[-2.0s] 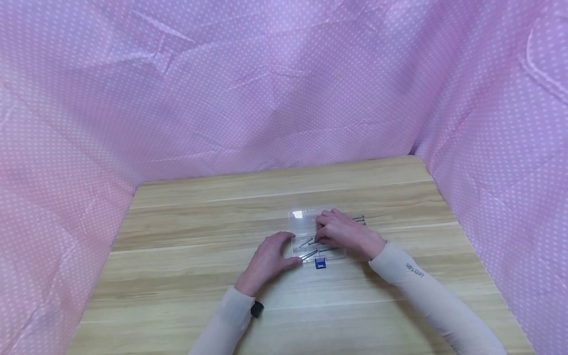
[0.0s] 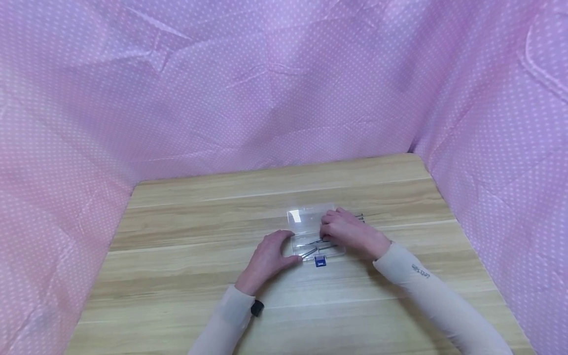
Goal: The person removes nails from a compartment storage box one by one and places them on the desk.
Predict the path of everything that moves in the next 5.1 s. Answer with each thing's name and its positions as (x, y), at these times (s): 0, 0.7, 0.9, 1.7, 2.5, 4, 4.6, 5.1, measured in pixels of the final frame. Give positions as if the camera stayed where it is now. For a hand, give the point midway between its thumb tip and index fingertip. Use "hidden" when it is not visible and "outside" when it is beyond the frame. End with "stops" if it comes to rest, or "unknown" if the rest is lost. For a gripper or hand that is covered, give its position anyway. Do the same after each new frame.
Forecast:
long metal nail: (313, 243) (318, 239) (321, 238) (332, 233) (344, 230) (358, 233) stops
right hand: (322, 241) (324, 240) (324, 239) (332, 236) (344, 233) (366, 234) (372, 235) (372, 237)

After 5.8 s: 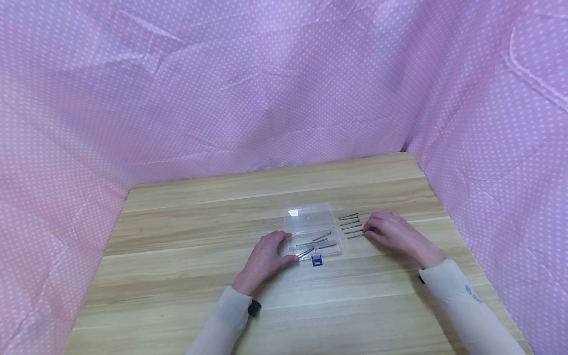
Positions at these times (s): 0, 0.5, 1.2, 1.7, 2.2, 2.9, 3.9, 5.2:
right hand: (366, 236) (365, 237) (366, 234) (362, 230) (344, 234) (323, 238) (317, 240) (316, 242)

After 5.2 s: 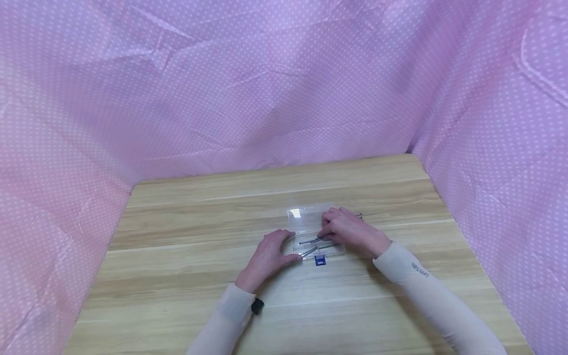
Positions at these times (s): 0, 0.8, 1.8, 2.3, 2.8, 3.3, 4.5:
long metal nail: (321, 238) (323, 238) (325, 232) (329, 230) (334, 226) (343, 221) (352, 212)
right hand: (319, 242) (322, 242) (322, 237) (324, 234) (330, 232) (340, 226) (349, 213)

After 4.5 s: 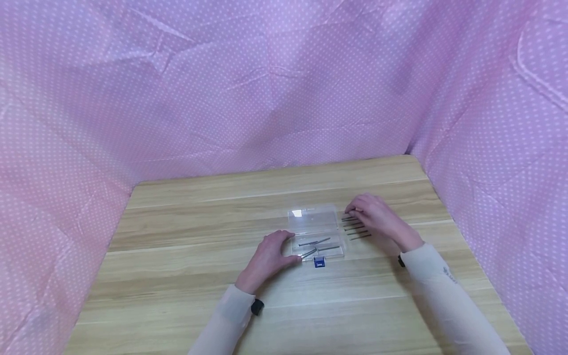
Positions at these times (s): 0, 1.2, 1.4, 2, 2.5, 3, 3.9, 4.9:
right hand: (349, 214) (346, 214) (345, 213) (345, 213) (347, 210) (347, 211) (324, 227) (303, 240)

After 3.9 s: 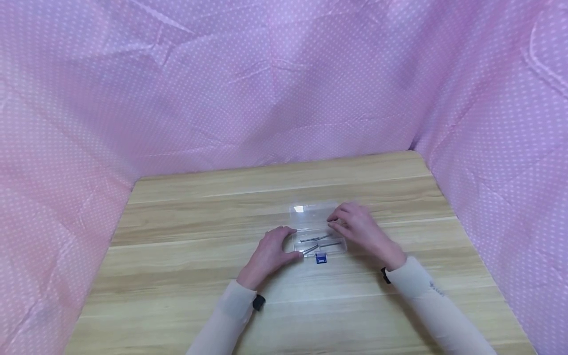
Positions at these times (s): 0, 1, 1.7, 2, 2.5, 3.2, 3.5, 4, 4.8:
right hand: (328, 225) (307, 238) (306, 240) stops

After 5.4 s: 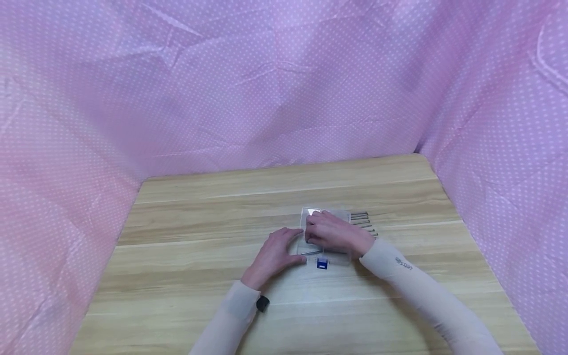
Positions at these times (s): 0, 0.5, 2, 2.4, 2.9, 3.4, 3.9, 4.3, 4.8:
long metal nail: (311, 244) (312, 243) (315, 242) (315, 234) (319, 232) (328, 231) (340, 232) (349, 233) (359, 234)
right hand: (307, 244) (307, 243) (310, 245) (309, 241) (314, 238) (323, 237) (335, 237) (345, 237) (356, 239)

